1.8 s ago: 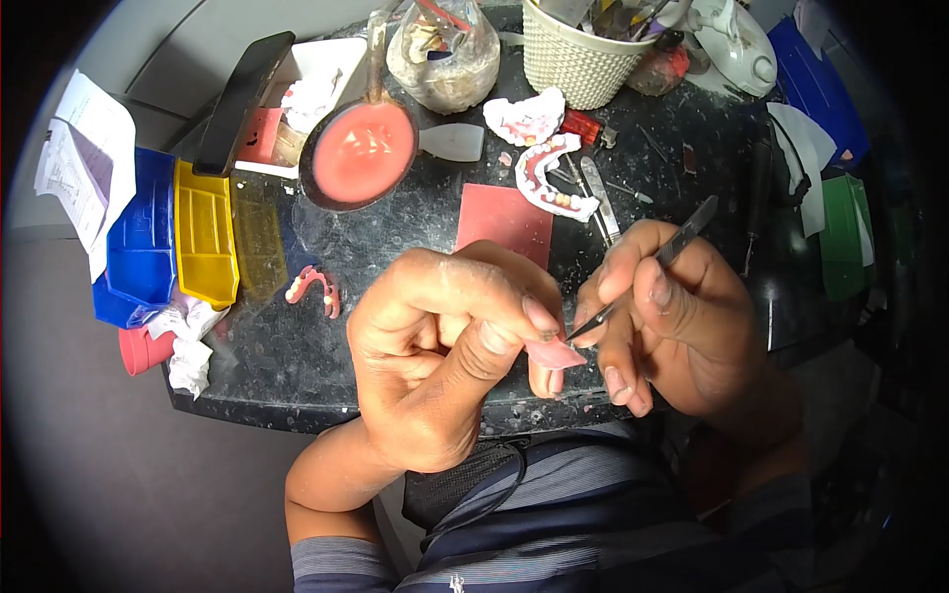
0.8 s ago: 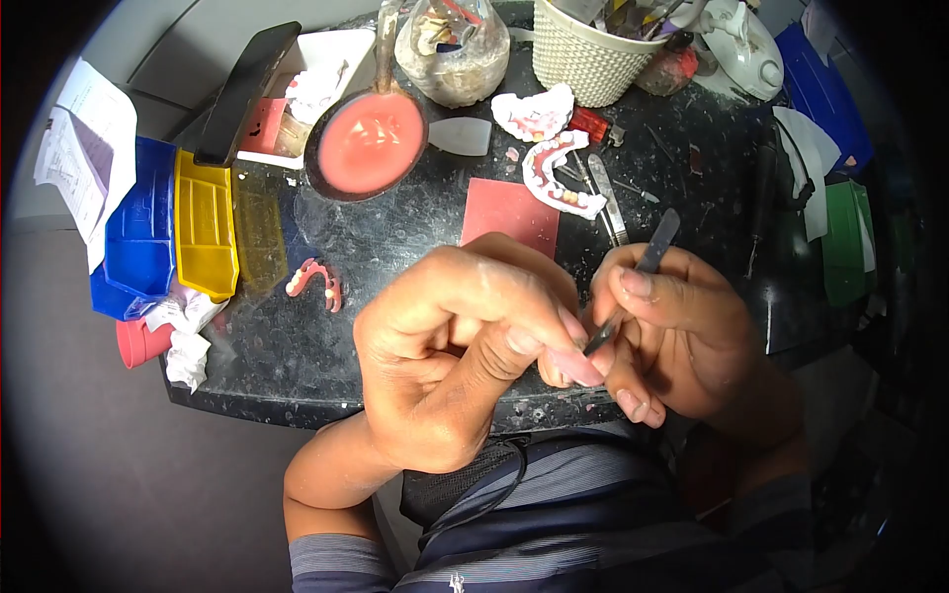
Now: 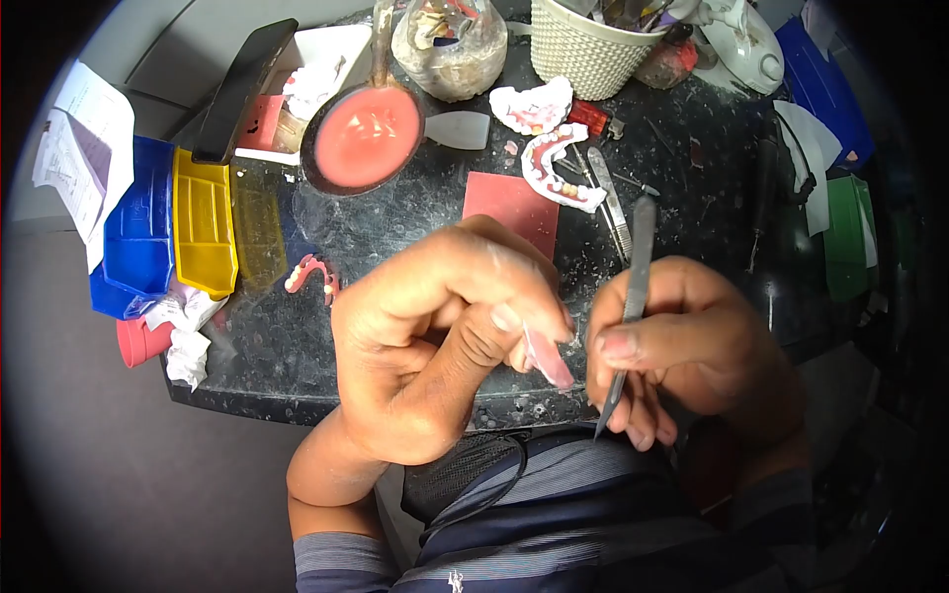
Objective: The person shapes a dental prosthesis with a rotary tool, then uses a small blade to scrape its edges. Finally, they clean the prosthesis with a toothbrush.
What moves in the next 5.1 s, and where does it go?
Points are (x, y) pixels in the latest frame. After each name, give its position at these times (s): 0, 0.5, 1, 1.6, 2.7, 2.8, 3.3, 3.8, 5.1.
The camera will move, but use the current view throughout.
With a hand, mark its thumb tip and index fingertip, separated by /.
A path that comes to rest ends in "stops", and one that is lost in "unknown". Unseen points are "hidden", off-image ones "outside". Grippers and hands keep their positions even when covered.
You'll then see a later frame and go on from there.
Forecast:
small pink dental prosthesis: (547, 357) (563, 304) (590, 314) (604, 311) (575, 313) (574, 312) (563, 298) (559, 289) (589, 354)
metal scalpel: (632, 311) (726, 254) (726, 309) (725, 319) (726, 299) (725, 293) (703, 273) (721, 233) (795, 357)
left hand: (560, 317)/(536, 326) (528, 283)/(534, 270) (573, 320)/(585, 269) (585, 340)/(591, 251) (600, 351)/(555, 266) (601, 348)/(555, 267) (584, 330)/(543, 274) (578, 326)/(534, 277) (586, 376)/(579, 331)
right hand: (613, 341)/(605, 378) (687, 259)/(659, 235) (632, 323)/(663, 281) (633, 322)/(688, 291) (725, 344)/(673, 300) (721, 314)/(670, 291) (691, 272)/(641, 275) (736, 226)/(674, 224) (769, 441)/(730, 319)

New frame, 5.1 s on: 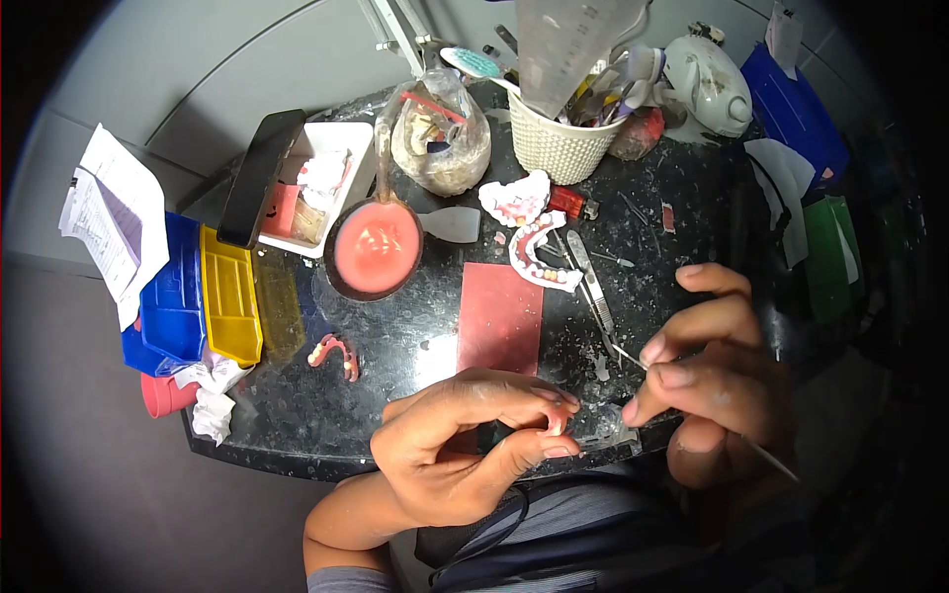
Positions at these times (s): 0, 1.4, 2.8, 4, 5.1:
small pink dental prosthesis: (555, 420) (539, 418) (539, 408) (543, 395) (451, 431)
metal scalpel: (704, 415) (685, 421) (679, 389) (642, 333) (660, 319)
left hand: (554, 436)/(545, 404) (535, 462)/(536, 387) (528, 438)/(554, 376) (547, 415)/(525, 383) (503, 451)/(472, 424)
right hand: (680, 479)/(650, 391) (656, 480)/(631, 409) (654, 418)/(623, 386) (624, 338)/(586, 355) (675, 340)/(707, 324)

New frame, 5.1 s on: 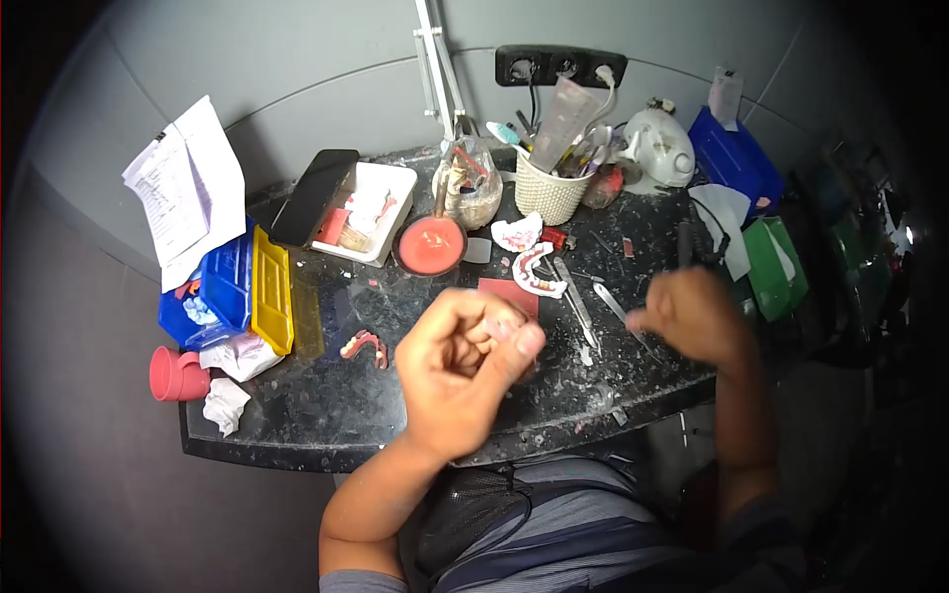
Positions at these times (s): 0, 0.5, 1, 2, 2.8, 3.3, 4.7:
small pink dental prosthesis: (504, 329) (513, 300) (492, 289) (470, 281) (492, 296) (493, 294) (485, 283)
purple and white toothbrush: (587, 154) (643, 118) (638, 149) (788, 360) (767, 358) (765, 350) (769, 305)
small bottle of yellow liquid: hidden hidden (650, 156) (766, 347) (744, 359) (747, 352) (749, 309)
left hand: (539, 340)/(518, 322) (517, 295)/(538, 274) (491, 285)/(520, 271) (453, 270)/(474, 256) (481, 279)/(501, 270) (485, 279)/(504, 272) (474, 272)/(494, 264)
right hand: (638, 317)/(660, 305) (654, 93)/(645, 85) (605, 134)/(623, 147) (774, 315)/(766, 349) (747, 316)/(742, 356) (742, 324)/(746, 334) (743, 289)/(765, 297)

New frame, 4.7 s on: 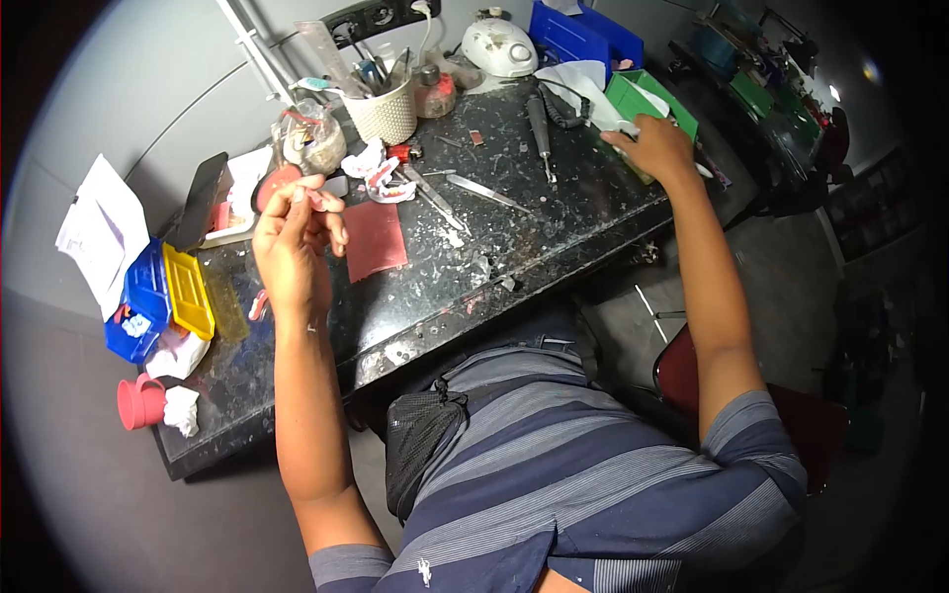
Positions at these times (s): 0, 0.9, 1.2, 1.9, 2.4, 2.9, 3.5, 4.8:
small pink dental prosthesis: (313, 196) (330, 215) (370, 243) (392, 273) (386, 284) (423, 260) (457, 265) (410, 252)
purple and white toothbrush: (633, 133) (667, 192) (650, 189) (651, 193) (658, 185) (548, 214) (500, 220) (462, 266)
left hand: (298, 189)/(317, 179) (312, 212)/(321, 193) (352, 243)/(368, 220) (372, 272)/(388, 237) (371, 282)/(383, 248) (408, 257)/(425, 245) (446, 263)/(450, 249) (402, 255)/(405, 243)
right hand: (610, 135)/(644, 139) (669, 207)/(664, 189) (664, 202)/(663, 194) (665, 199)/(667, 204) (668, 200)/(667, 205) (561, 225)/(557, 226) (481, 259)/(480, 251) (472, 280)/(481, 263)

